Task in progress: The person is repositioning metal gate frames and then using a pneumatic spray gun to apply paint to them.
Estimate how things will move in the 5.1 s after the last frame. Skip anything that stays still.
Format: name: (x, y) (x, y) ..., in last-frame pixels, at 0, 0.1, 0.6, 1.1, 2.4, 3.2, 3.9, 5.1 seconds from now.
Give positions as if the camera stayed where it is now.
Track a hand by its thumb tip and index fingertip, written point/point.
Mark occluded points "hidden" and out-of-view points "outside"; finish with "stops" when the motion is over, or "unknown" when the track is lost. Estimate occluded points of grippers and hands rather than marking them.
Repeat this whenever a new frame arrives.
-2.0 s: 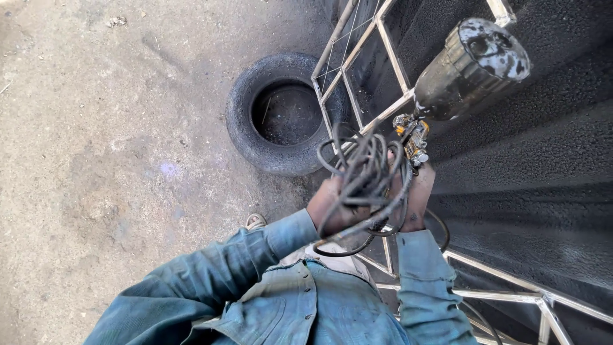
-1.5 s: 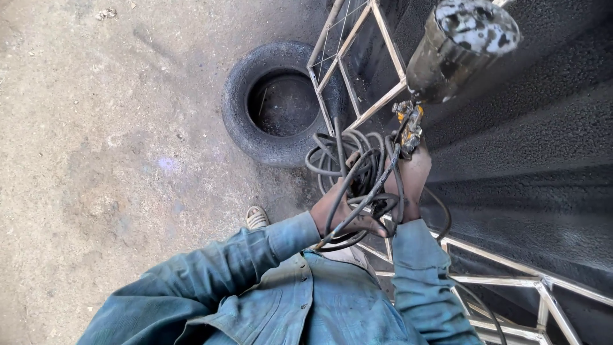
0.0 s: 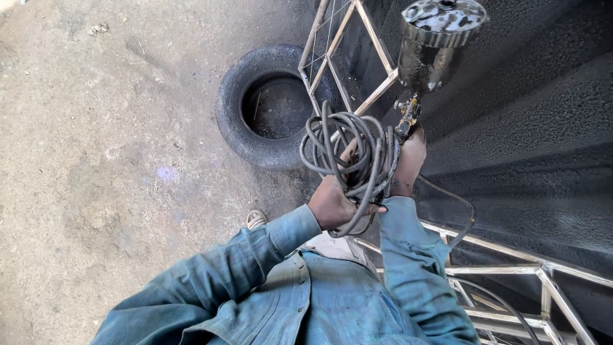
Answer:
paint spray gun with metal cup: (418, 88) (414, 87) (406, 102) (483, 104) (477, 101) (453, 126) (405, 146) (420, 143)
coiled black air hose: (350, 161) (347, 160) (320, 139) (314, 169) (321, 164) (313, 170) (299, 181) (295, 174)
left hand: (385, 211)/(361, 136) (387, 210)/(361, 137) (362, 159)/(344, 146) (334, 186)/(318, 176) (346, 173)/(325, 165) (335, 174)/(314, 167) (323, 189)/(308, 186) (309, 181)/(294, 176)
right hand: (386, 123)/(402, 120) (384, 123)/(401, 121) (375, 152)/(393, 142) (432, 137)/(451, 133) (439, 137)/(452, 127) (408, 146)/(428, 145) (382, 171)/(397, 171) (389, 158)/(403, 166)

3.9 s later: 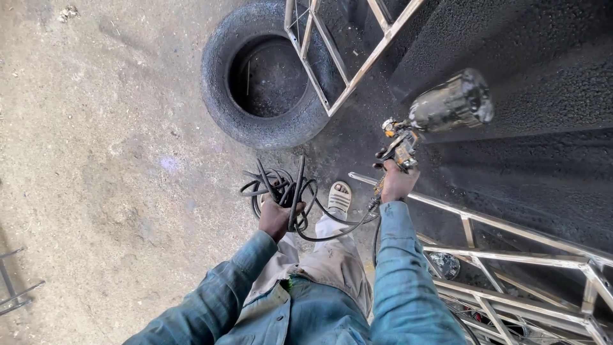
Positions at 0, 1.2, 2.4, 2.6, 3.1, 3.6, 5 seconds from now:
paint spray gun with metal cup: (412, 128) (429, 129) (366, 142) (378, 143) (406, 138) (413, 135) (564, 80)
coiled black air hose: (282, 194) (278, 185) (277, 177) (280, 175) (280, 178) (278, 174) (302, 146)
left hand: (310, 202)/(294, 197) (294, 192)/(277, 186) (297, 186)/(284, 178) (297, 187)/(285, 178) (293, 187)/(286, 177) (291, 187)/(281, 169) (326, 162)/(303, 145)
right hand: (385, 162)/(404, 160) (389, 152)/(409, 158) (345, 162)/(353, 162) (352, 161)/(363, 159) (374, 155)/(379, 149) (376, 161)/(379, 154) (474, 155)/(478, 144)

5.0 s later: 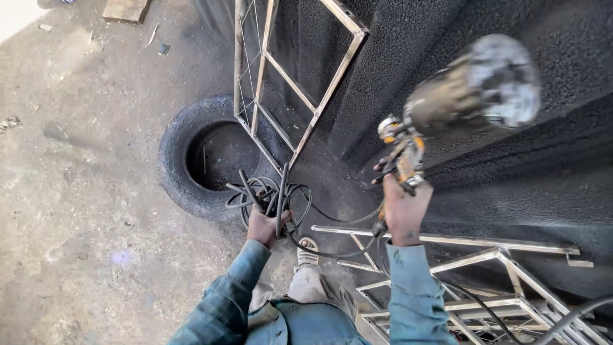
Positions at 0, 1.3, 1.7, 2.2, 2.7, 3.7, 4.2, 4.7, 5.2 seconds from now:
paint spray gun with metal cup: (416, 127) (289, 154) (296, 133) (278, 121) (272, 163) (292, 125) (270, 159) (276, 188) (277, 193)
coiled black air hose: (268, 199) (218, 175) (221, 167) (192, 148) (195, 171) (193, 162) (189, 164) (198, 196) (205, 198)
left hand: (290, 208)/(269, 199) (220, 197)/(217, 188) (221, 188)/(216, 181) (199, 170)/(192, 162) (195, 191)/(195, 183) (190, 167)/(202, 163) (194, 182)/(191, 174) (207, 212)/(203, 206) (206, 216)/(204, 209)
right hand: (386, 178)/(386, 170) (258, 170)/(277, 171) (261, 151)/(284, 153) (247, 142)/(261, 136) (244, 175)/(263, 177) (259, 140)/(278, 144) (241, 172)/(258, 179) (254, 197)/(268, 202) (257, 211)/(260, 210)

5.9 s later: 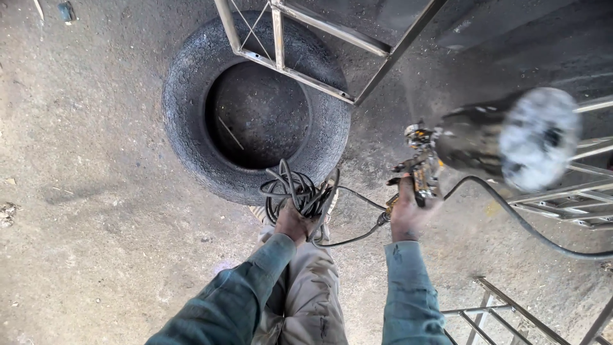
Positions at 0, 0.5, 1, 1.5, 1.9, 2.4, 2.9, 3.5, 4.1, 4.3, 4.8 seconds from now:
paint spray gun with metal cup: (441, 146) (382, 142) (385, 149) (466, 143) (488, 144) outside hidden hidden hidden hidden hidden
coiled black air hose: (299, 196) (297, 206) (289, 206) (280, 201) (284, 192) (274, 167) (287, 162) (298, 66) outside (276, 20) (377, 72)
left hand: (324, 203)/(318, 201) (320, 230)/(307, 217) (310, 230)/(296, 215) (305, 223)/(291, 208) (291, 190)/(291, 196) (309, 204)/(290, 163) (375, 244)/(337, 163) (320, 123)/(323, 29) outside (253, 67)/(284, 76) (403, 152)/(419, 150)
right hand: (402, 171)/(428, 178) (366, 178)/(375, 174) (369, 184)/(375, 179) (410, 170)/(435, 167) (433, 176)/(445, 173) outside unknown

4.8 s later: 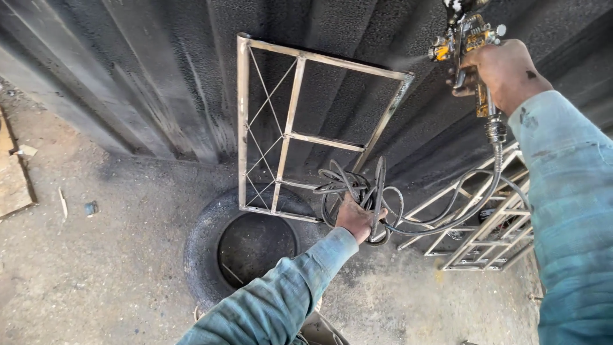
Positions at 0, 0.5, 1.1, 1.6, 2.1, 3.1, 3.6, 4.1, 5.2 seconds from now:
paint spray gun with metal cup: (469, 34) (473, 39) (292, 13) (349, 85) (356, 111) (272, 120) (265, 146) (286, 111) (265, 182)
coiled black air hose: (357, 198) (367, 201) (290, 208) (232, 221) (218, 179) (231, 234) (221, 242) (227, 247) (215, 266)
left hand: (373, 218)/(377, 216) (385, 213)/(374, 202) (301, 218)/(287, 195) (244, 230)/(231, 207) (228, 190)/(220, 170) (231, 238)/(231, 222) (227, 247)/(226, 231) (229, 250)/(231, 236) (218, 266)/(217, 251)
right hand: (465, 71)/(458, 67) (463, 67)/(466, 68) (286, 48)/(328, 30) (317, 114)/(338, 113) (324, 142)/(335, 135) (255, 152)/(259, 148) (249, 172)/(270, 175) (248, 136)/(266, 133) (258, 211)/(261, 208)

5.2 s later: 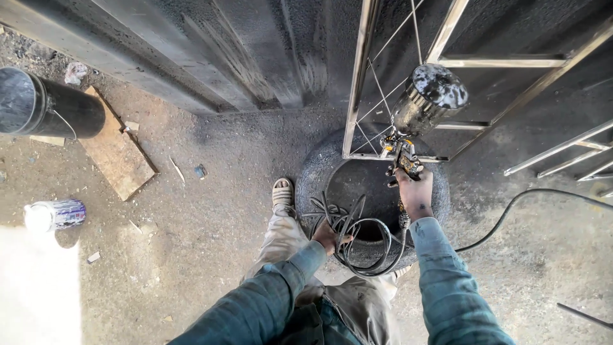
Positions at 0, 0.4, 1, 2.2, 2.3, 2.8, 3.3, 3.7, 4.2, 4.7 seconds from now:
paint spray gun with metal cup: (405, 136) (393, 159) (385, 166) (468, 22) (466, 34) (398, 144) (392, 171) (414, 182) (381, 176) (392, 188)
coiled black air hose: (350, 233) (346, 237) (338, 234) (349, 210) (347, 207) (335, 227) (334, 237) (335, 241) stops
left hand: (353, 233)/(346, 216) (352, 245)/(345, 228) (344, 239)/(335, 224) (349, 213)/(343, 199) (347, 211)/(341, 201) (342, 230)/(330, 215) (344, 243)/(332, 229) (346, 248)/(336, 237) (341, 244)/(333, 234) (340, 248)/(332, 235)
right hand: (401, 175)/(404, 171) (385, 187)/(386, 185) (377, 191)/(377, 190) (428, 85)/(436, 67) (425, 89)/(429, 75) (395, 180)/(395, 176) (381, 193)/(379, 192) (400, 207)/(401, 207) (376, 201)/(376, 198) (383, 208)/(389, 206)

